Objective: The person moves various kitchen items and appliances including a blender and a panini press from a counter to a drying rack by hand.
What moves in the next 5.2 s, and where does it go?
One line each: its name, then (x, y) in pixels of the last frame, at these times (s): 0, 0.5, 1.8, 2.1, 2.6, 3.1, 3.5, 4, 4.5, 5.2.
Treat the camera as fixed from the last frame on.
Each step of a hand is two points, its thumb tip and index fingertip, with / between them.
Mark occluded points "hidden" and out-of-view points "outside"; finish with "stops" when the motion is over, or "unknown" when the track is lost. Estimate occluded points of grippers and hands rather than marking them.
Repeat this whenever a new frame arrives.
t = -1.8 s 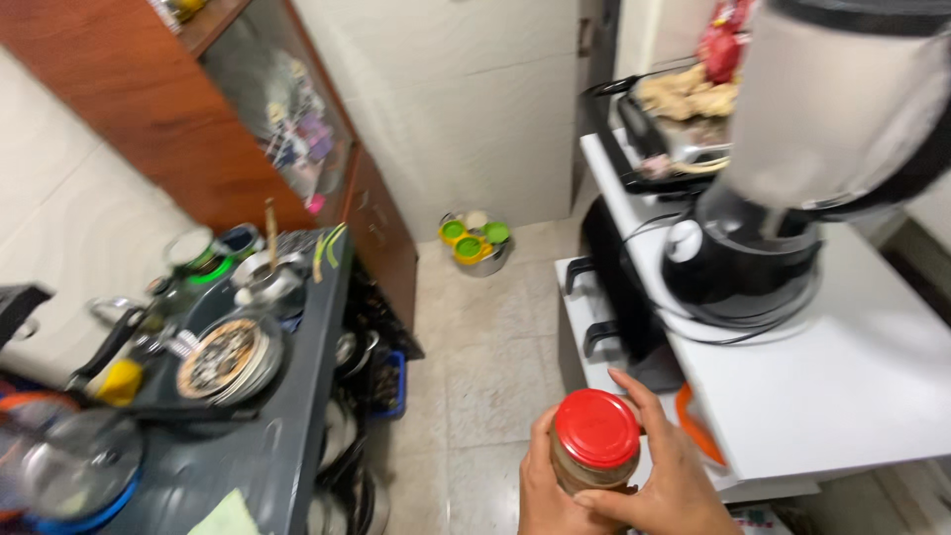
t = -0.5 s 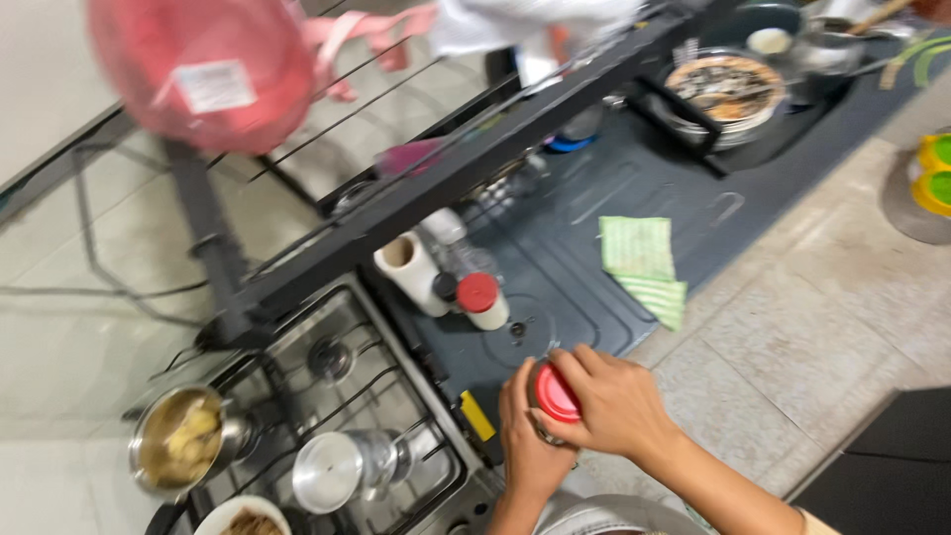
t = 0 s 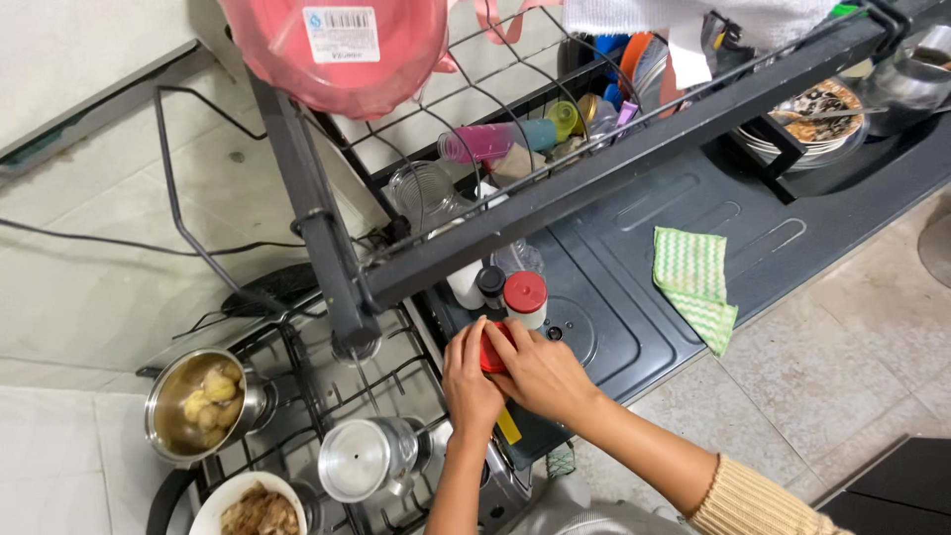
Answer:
glass jar with bright red lid: (495, 349) (480, 320) (488, 322) stops
green striped cloth: (694, 282) (694, 282) (694, 282) (715, 273) (821, 238) (885, 213) (874, 215) stops
left hand: (491, 366)/(482, 318) (504, 334)/(461, 294) (724, 339)/(721, 312) (750, 326)/(743, 298) (865, 270)/(849, 260) (936, 229)/(921, 220) outside outside outside unknown
right hand: (497, 378)/(489, 324) (531, 396)/(528, 364) (840, 481)/(842, 477) (902, 514)/(895, 507) outside outside outside outside unknown

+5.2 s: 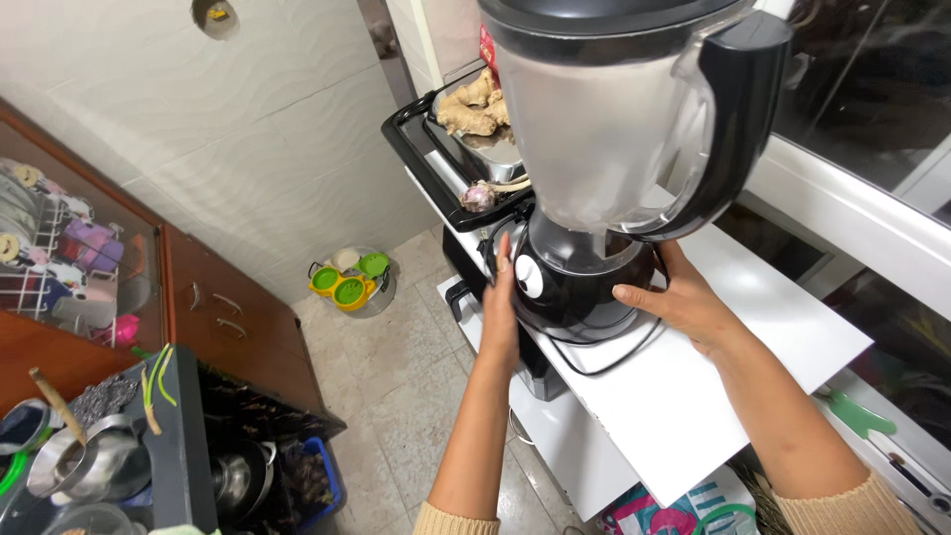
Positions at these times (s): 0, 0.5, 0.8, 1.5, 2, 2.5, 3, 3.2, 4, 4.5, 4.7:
blender with black base: (602, 171) (620, 186) (571, 253) outside outside outside outside outside outside outside outside
left hand: (507, 262)/(505, 233) (507, 285)/(512, 252) (453, 362)/(457, 318) outside outside outside outside outside outside outside outside
right hand: (608, 286)/(647, 214) (618, 279)/(641, 232) (585, 354)/(586, 304) outside outside outside outside outside outside outside outside

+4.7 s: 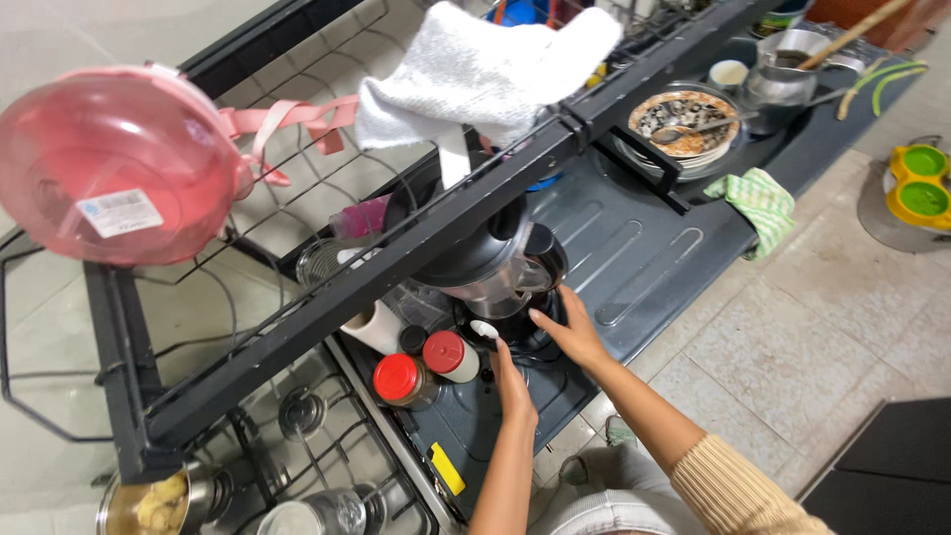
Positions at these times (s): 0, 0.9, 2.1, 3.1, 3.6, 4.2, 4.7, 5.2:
left hand: (502, 332)/(491, 343) (744, 414)/(757, 415) outside unknown
right hand: (525, 308)/(552, 278) (863, 447)/(843, 437) unknown

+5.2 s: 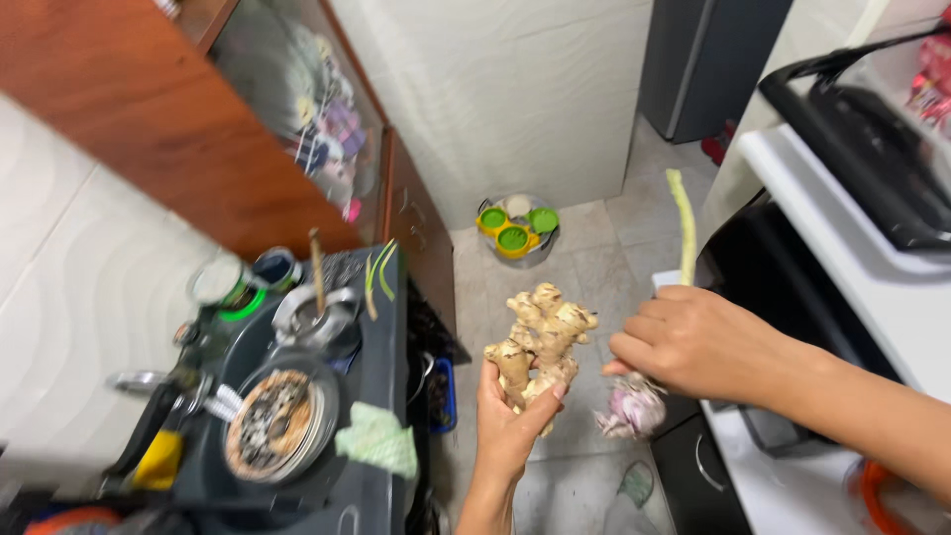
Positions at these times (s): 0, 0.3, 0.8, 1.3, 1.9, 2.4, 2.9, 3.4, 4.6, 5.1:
ginger root: (541, 345) (467, 433) outside outside outside outside outside outside outside hidden
garlic bulb with long stalk: (636, 403) (525, 466) outside outside outside outside outside outside outside hidden
left hand: (561, 386)/(530, 355) (480, 468)/(465, 428) outside outside outside outside outside outside outside outside
right hand: (600, 372)/(648, 354) (506, 436)/(537, 421) outside/(442, 488) outside outside outside outside outside outside outside

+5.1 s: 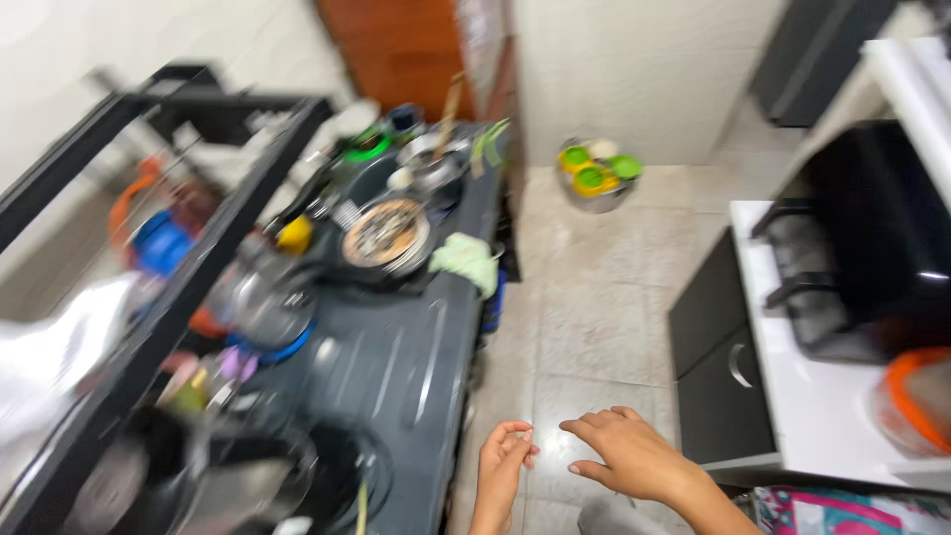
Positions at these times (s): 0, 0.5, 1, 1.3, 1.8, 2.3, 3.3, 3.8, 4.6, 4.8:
opened red foil packet: hidden outside outside outside outside outside outside outside (647, 144) (643, 180)
sealed red cracker pack: hidden outside outside outside outside outside outside (929, 13) (736, 192) (728, 241)
left hand: (528, 434)/(530, 430) (704, 319)/(710, 315) (848, 142)/(856, 145) outside outside outside outside (824, 10)/outside (666, 172)/(633, 159) (662, 213)/(625, 198)
right hand: (572, 469)/(563, 430) (807, 403)/(807, 359) (885, 293)/(896, 248) outside outside outside outside (928, 18)/outside (804, 173)/(752, 186) (786, 220)/(740, 230)

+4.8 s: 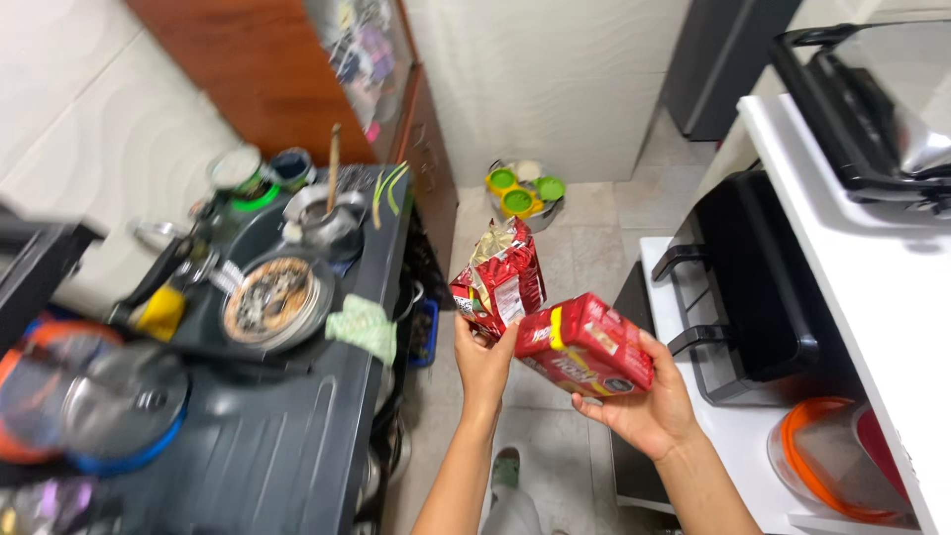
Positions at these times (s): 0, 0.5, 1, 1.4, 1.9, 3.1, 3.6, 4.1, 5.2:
opened red foil packet: (499, 279) (367, 476) outside outside outside outside outside outside outside
sealed red cracker pack: (585, 349) (482, 493) outside outside outside outside outside outside hidden
left hand: (518, 319)/(484, 297) (408, 497)/(367, 485) outside outside outside outside outside outside outside
right hand: (634, 334)/(598, 335) (508, 482)/(481, 474) outside outside outside outside outside outside outside

